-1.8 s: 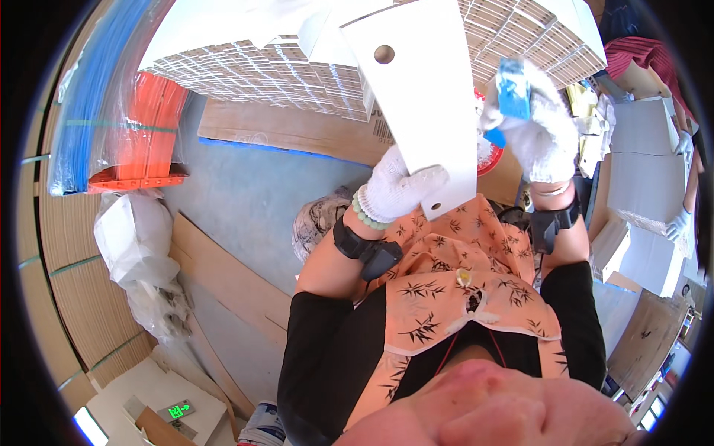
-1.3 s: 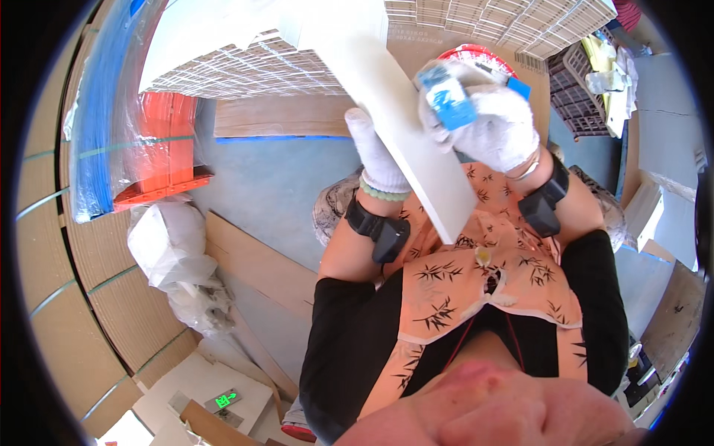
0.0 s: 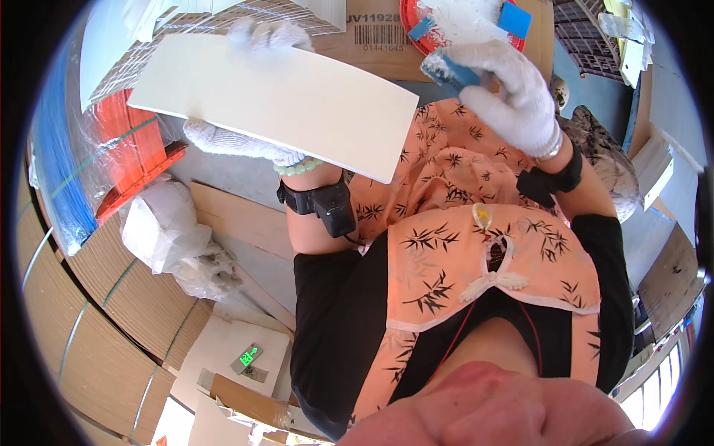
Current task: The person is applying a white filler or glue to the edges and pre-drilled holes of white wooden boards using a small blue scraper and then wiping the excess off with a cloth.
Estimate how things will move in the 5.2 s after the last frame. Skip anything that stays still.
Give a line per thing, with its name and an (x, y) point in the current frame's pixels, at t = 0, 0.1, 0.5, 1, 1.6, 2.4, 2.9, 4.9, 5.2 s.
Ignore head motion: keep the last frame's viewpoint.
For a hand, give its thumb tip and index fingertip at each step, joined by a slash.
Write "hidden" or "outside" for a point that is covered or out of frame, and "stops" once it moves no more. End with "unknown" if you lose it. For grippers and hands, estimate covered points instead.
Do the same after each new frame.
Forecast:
white board with drilled holes: (273, 103) (273, 108) (271, 113) (269, 114) (272, 113) (284, 88) (289, 93) (657, 168) (663, 170)
small blue scraper: (450, 72) (446, 85) (437, 95) (431, 90) (432, 83) (490, 39) (488, 33) (466, 21) (466, 21)
left hand: (192, 119)/(211, 43) (190, 128)/(211, 58) (193, 125)/(209, 38) (186, 136)/(207, 55) (180, 139)/(209, 61) (207, 76)/(241, 38) (213, 79)/(246, 41) (399, 59)/(394, 61) (424, 64)/(416, 66)
right hand: (465, 88)/(451, 50) (461, 105)/(450, 65) (453, 129)/(446, 90) (447, 121)/(442, 81) (450, 109)/(445, 70) (488, 42)/(494, 32) (485, 37)/(495, 26) (647, 190)/(662, 201) (658, 180)/(671, 195)

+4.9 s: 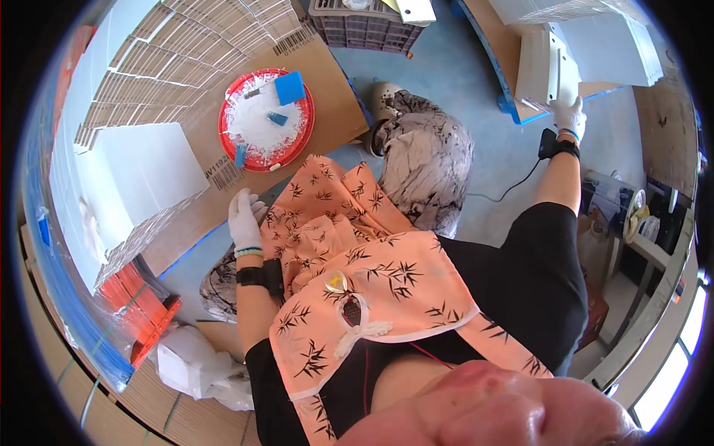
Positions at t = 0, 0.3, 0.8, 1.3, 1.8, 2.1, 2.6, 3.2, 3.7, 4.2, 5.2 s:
white board with drilled holes: (554, 69) (562, 65) (569, 61) hidden hidden hidden hidden (416, 101) stops
white board with drilled holes: hidden hidden hidden (122, 220) (105, 206) (104, 202) (108, 225) (112, 248) (195, 199) (197, 207) (191, 214)
left hand: (244, 191)/(249, 189) (258, 185)/(263, 183) (251, 176)/(255, 174) (130, 243)/(129, 235) (118, 259)/(119, 241) (121, 257)/(125, 240) (97, 274)/(93, 219) (99, 289)/(94, 233) (193, 235)/(223, 200) (193, 232)/(219, 206) (182, 225)/(215, 196)
right hand: (552, 102)/(578, 96) (558, 82)/(584, 81) (565, 53)/(588, 59) (172, 54)/(177, 28) (125, 223)/(102, 187) (117, 217)/(120, 201) (134, 240)/(131, 226) unknown

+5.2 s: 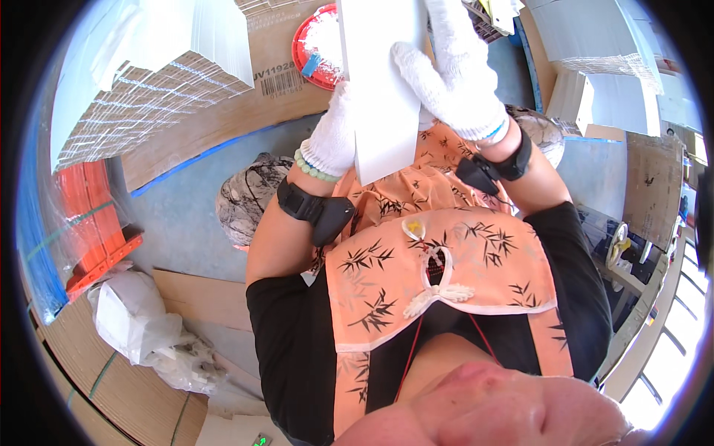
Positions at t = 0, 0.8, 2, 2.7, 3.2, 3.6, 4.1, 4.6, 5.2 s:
white board with drilled holes: (384, 67) (400, 66) (277, 77) (185, 99) (199, 104) (195, 113) (218, 110) (219, 114) (218, 127)
small blue scraper: (354, 63) (354, 63) (354, 63) (387, 51) (394, 53) (377, 52) (346, 59) (339, 65) (355, 61)
left hand: (362, 70)/(408, 72) (388, 91)/(424, 93) (166, 90)/(241, 11) (136, 125)/(158, 55) (132, 138)/(166, 52) (137, 134)/(177, 45) (141, 141)/(181, 56) (134, 145)/(180, 57) (143, 112)/(178, 49)
right hand: (406, 42)/outside outside (356, 91)/(340, 86) (384, 59)/(393, 41) (398, 48)/(392, 46) (391, 36)/(366, 44) (371, 70)/(346, 39) (367, 70)/(337, 49) (368, 60)/(351, 44)

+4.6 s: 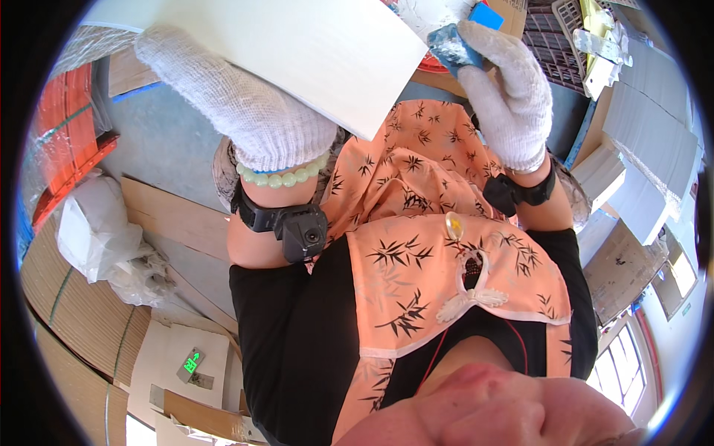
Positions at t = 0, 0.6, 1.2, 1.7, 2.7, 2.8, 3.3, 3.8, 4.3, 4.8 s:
white board with drilled holes: (279, 39) (273, 64) (415, 8) (504, 33) (520, 89) (520, 89) (528, 97) (525, 99) (528, 105) (526, 109)
small blue scraper: (453, 49) (468, 51) (553, 46) (639, 49) hidden hidden hidden hidden hidden (649, 44)
left hand: (141, 63)/outside (173, 16)/outside (399, 5)/outside (471, 77)/(470, 44) (477, 126)/(492, 84) (477, 127)/(492, 85) (489, 133)/(491, 98) (487, 138)/(494, 97) (495, 142)/(501, 103) (490, 144)/(496, 105)
right hand: (475, 68)/(464, 34) (484, 60)/(470, 30) (586, 55)/(540, 14) unknown

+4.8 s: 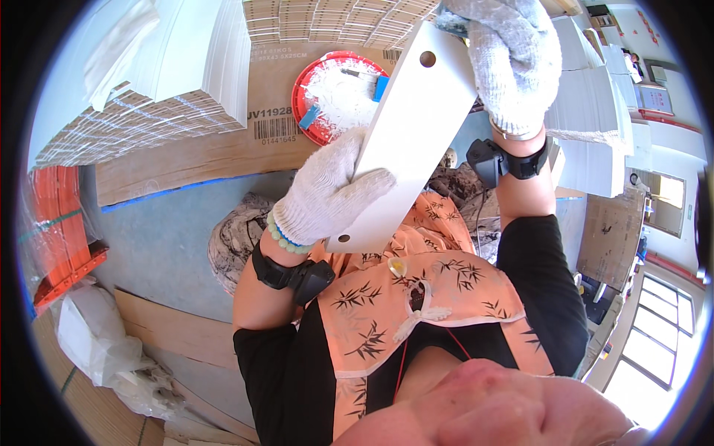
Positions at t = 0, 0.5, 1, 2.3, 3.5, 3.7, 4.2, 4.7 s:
white board with drilled holes: (406, 139) (408, 142) (410, 145) (415, 153) (412, 149) (412, 149) (411, 150) (414, 157)
small blue scraper: (451, 21) (457, 26) (465, 33) (481, 48) (479, 31) (460, 36) (484, 34) (453, 26)
left hand: (387, 178)/(385, 149) (387, 182)/(386, 153) stops
right hand: (487, 18)/(462, 6) (489, 26)/(461, 14) (494, 36)/(469, 23) (508, 49)/(489, 41) (486, 49)/(500, 27) (477, 55)/(479, 32) (496, 51)/(503, 34) (464, 51)/(471, 36)

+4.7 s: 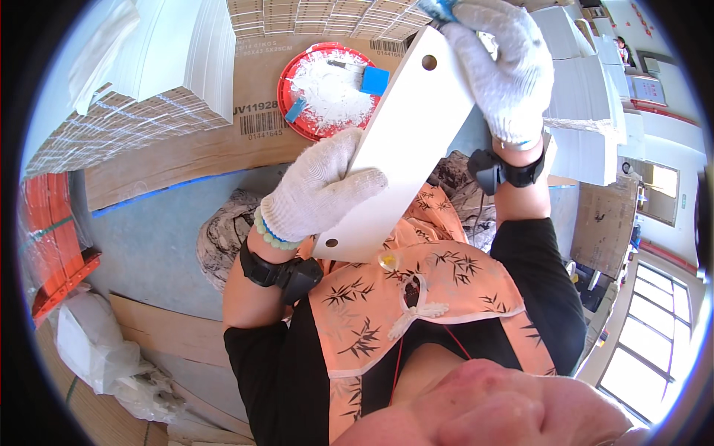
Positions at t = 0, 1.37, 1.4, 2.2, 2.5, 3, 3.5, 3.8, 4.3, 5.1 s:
white board with drilled holes: (404, 145) (282, 115) (282, 113) (245, 104) (257, 109) (261, 118) (264, 120) (267, 110) (305, 107) (313, 85)
small blue scraper: (442, 9) (384, 107) (383, 108) (360, 112) (357, 99) (356, 100) (355, 103) (360, 99) (356, 97) hidden
left hand: (378, 177)/(383, 145) (230, 93)/(223, 66) (229, 93)/(222, 68) (223, 103)/(216, 87) (229, 108)/(227, 92) (232, 115)/(231, 101) (233, 117)/(233, 104) (237, 110)/(240, 95) (282, 108)/(285, 85) (329, 94)/(290, 54)
right hand: (454, 34)/(460, 18) (395, 95)/(388, 100) (393, 96)/(385, 101) (363, 106)/(362, 104) (355, 105)/(362, 91) (354, 105)/(360, 92) (350, 108)/(360, 94) (356, 106)/(371, 88) (357, 79)/(375, 37) (329, 114)/(330, 79)

